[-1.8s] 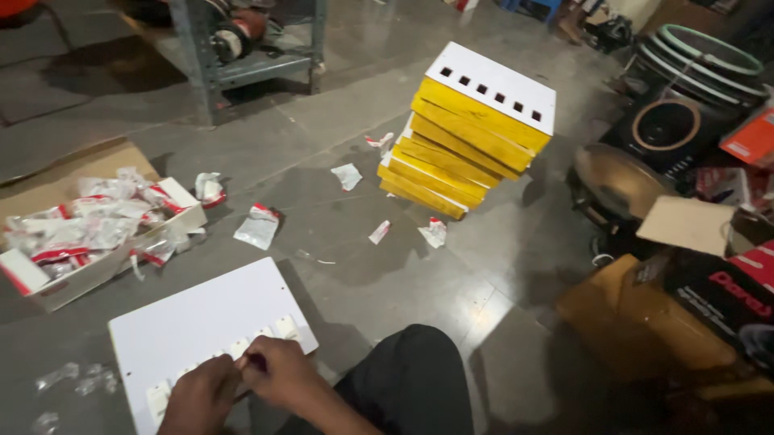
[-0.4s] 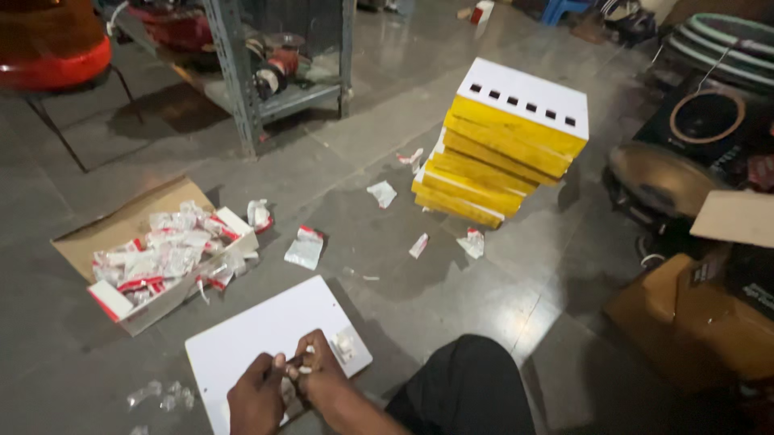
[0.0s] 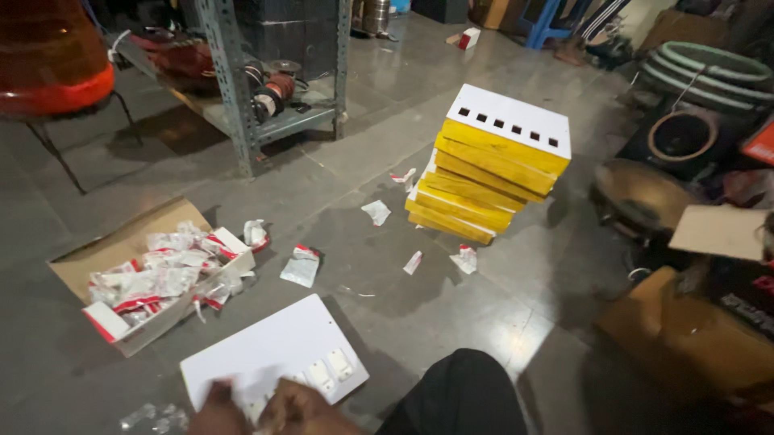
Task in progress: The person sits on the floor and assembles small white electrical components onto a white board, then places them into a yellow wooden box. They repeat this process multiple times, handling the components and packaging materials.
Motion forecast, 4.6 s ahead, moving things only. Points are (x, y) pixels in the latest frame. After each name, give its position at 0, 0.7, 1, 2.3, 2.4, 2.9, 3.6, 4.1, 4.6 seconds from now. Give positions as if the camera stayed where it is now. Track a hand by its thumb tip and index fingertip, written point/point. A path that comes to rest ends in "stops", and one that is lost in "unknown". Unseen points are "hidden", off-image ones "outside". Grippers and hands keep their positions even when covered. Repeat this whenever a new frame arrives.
small clear plastic screw packet: (289, 385) (295, 382) (287, 365) (276, 364) (282, 370) (284, 356) (283, 368) (350, 335) (339, 302)
left hand: (233, 364)/(234, 386) (280, 379)/(284, 374) (268, 373)/(272, 376) (266, 372)/(272, 377) (261, 371)/(267, 374) (266, 368)/(265, 359) (273, 374)/(273, 374) (268, 365)/(270, 365) (248, 375)/(254, 373)
right hand: (277, 417)/(281, 408) (297, 369)/(296, 370) (290, 367)/(289, 368) (274, 364)/(275, 371) (281, 356)/(285, 360) (289, 356)/(296, 354) (282, 373)/(287, 343) (336, 337)/(334, 325) (290, 375)/(277, 363)

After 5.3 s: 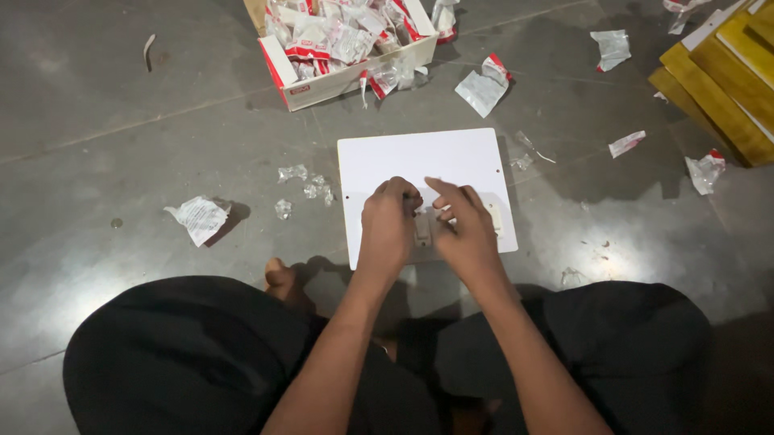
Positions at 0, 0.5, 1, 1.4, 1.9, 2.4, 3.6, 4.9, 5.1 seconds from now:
left hand: (401, 203)/(410, 195) (406, 204)/(413, 197) (411, 198)/(415, 195) (414, 198)/(417, 194) (355, 204)/(357, 190) (362, 237)/(348, 225) (364, 232)/(355, 225) (359, 186)/(341, 194) (359, 184)/(340, 194)
right hand: (445, 221)/(428, 197) (445, 213)/(435, 195) (442, 216)/(436, 195) (440, 211)/(437, 197) (422, 212)/(422, 201) (373, 225)/(372, 219) (397, 225)/(379, 208) (433, 199)/(439, 200) (435, 194)/(440, 189)

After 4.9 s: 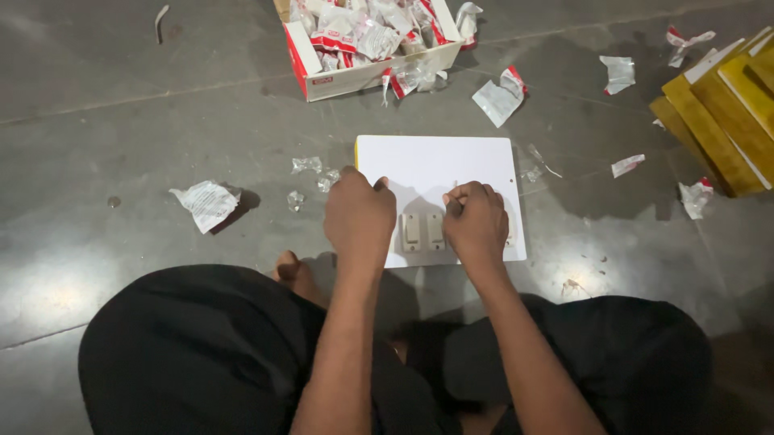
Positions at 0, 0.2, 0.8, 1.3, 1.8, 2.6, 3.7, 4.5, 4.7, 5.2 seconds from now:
yellow wooden switch box with white face: (438, 201) (441, 198) (442, 205) (429, 204) (430, 205) (503, 185) (461, 171) (468, 207) (470, 213) (475, 217)
left hand: (381, 182)/(361, 188) (382, 179)/(361, 188) (345, 174)/(348, 190) (371, 205)/(348, 212) (374, 211)/(354, 223) (470, 208)/(535, 139) (369, 165)/(375, 163) (416, 213)/(411, 177) (427, 218)/(421, 186) (438, 220)/(424, 186)
right hand: (450, 201)/(455, 202) (451, 197)/(457, 191) (432, 207)/(426, 190) (528, 211)/(519, 209) (535, 213)/(527, 210) (577, 200)/(567, 202) (500, 192)/(492, 191) (441, 194)/(442, 180) (441, 191)/(446, 184) (445, 190)/(445, 186)

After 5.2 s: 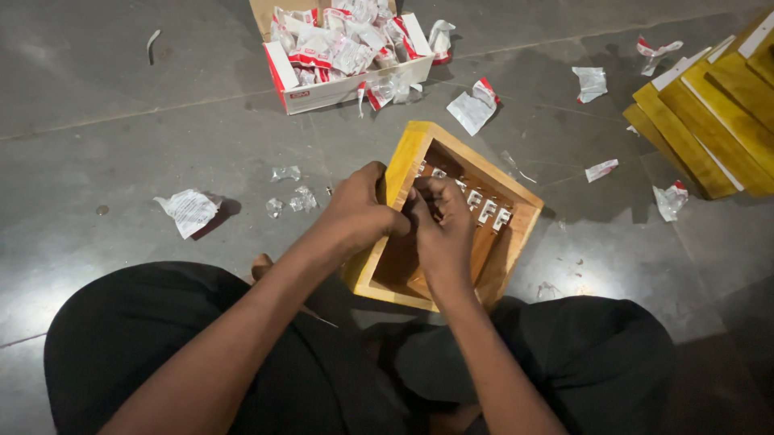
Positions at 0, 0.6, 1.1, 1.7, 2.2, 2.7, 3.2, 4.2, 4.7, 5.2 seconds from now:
yellow wooden switch box with white face: (444, 220) (444, 220) (442, 223) (443, 224) (443, 218) (447, 237) stops
small metal screw: hidden hidden hidden hidden hidden hidden (394, 207) (440, 208) (445, 215) (445, 213)
left hand: (404, 223)/(393, 190) (395, 223)/(394, 187) (394, 223)/(393, 187) (396, 226)/(392, 189) (405, 221)/(387, 194) (399, 207)/(391, 191) (391, 223)/(375, 212) (431, 207)/(434, 201) (438, 217)/(439, 212) (439, 217)/(439, 210)
right hand: (413, 194)/(413, 190) (404, 224)/(416, 191) (401, 219)/(411, 198) (401, 223)/(408, 204) (408, 222)/(411, 205) (322, 186)/(330, 171) (396, 200)/(397, 192) (444, 209)/(439, 208) (449, 209)/(444, 222) (450, 210)/(447, 224)

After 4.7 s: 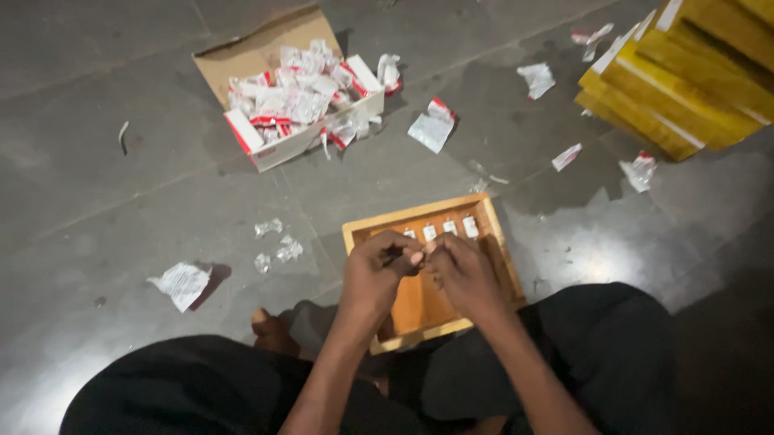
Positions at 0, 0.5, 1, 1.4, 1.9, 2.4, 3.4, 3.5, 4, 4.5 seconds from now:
small metal screw: (424, 253) (424, 251) (422, 251) (420, 251) (419, 248) (421, 248) (411, 252) (411, 252) (409, 260) (411, 259)
left hand: (418, 257)/(418, 252) (418, 258)/(417, 250) (420, 256)/(419, 248) (417, 255)/(418, 249) (419, 253)/(418, 249) (419, 253)/(418, 246) (405, 254)/(400, 248) (401, 255)/(399, 250) (400, 257)/(392, 256) (400, 254)/(395, 260)
right hand: (427, 247)/(426, 258) (428, 247)/(430, 260) (428, 259)/(429, 255) (426, 257)/(428, 252) (423, 253)/(426, 255) (424, 249)/(425, 255) (417, 256)/(418, 249) (419, 261)/(414, 240) (421, 271)/(412, 254) (423, 265)/(415, 247)

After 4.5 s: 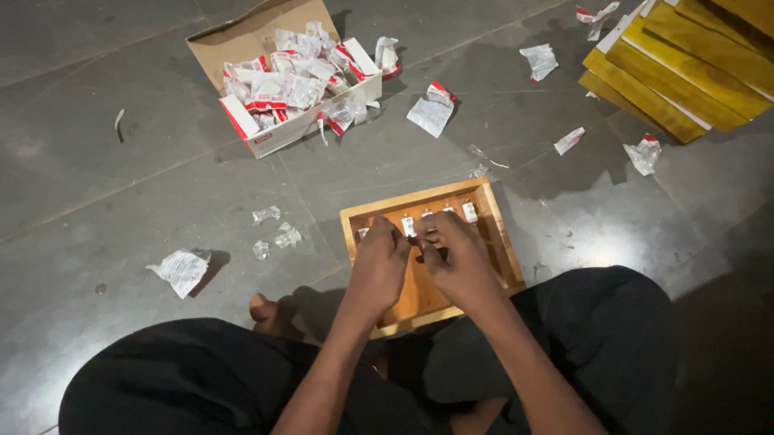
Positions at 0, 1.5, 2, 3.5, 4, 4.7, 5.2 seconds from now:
yellow wooden switch box with white face: (432, 257) (432, 257) (445, 263) (458, 269) (457, 274) (460, 276) (448, 269)
left hand: (402, 234)/(398, 241) (350, 228)/(354, 232) (346, 237)/(347, 242) (353, 238)/(369, 223) (366, 239)/(375, 228) (338, 210)/(370, 224) (353, 220)/(372, 230)
right hand: (425, 245)/(418, 227) (424, 225)/(424, 219) (423, 194)/(426, 192) (455, 188)/(458, 193) (447, 182)/(448, 189) (446, 181)/(450, 186) (429, 184)/(430, 185)

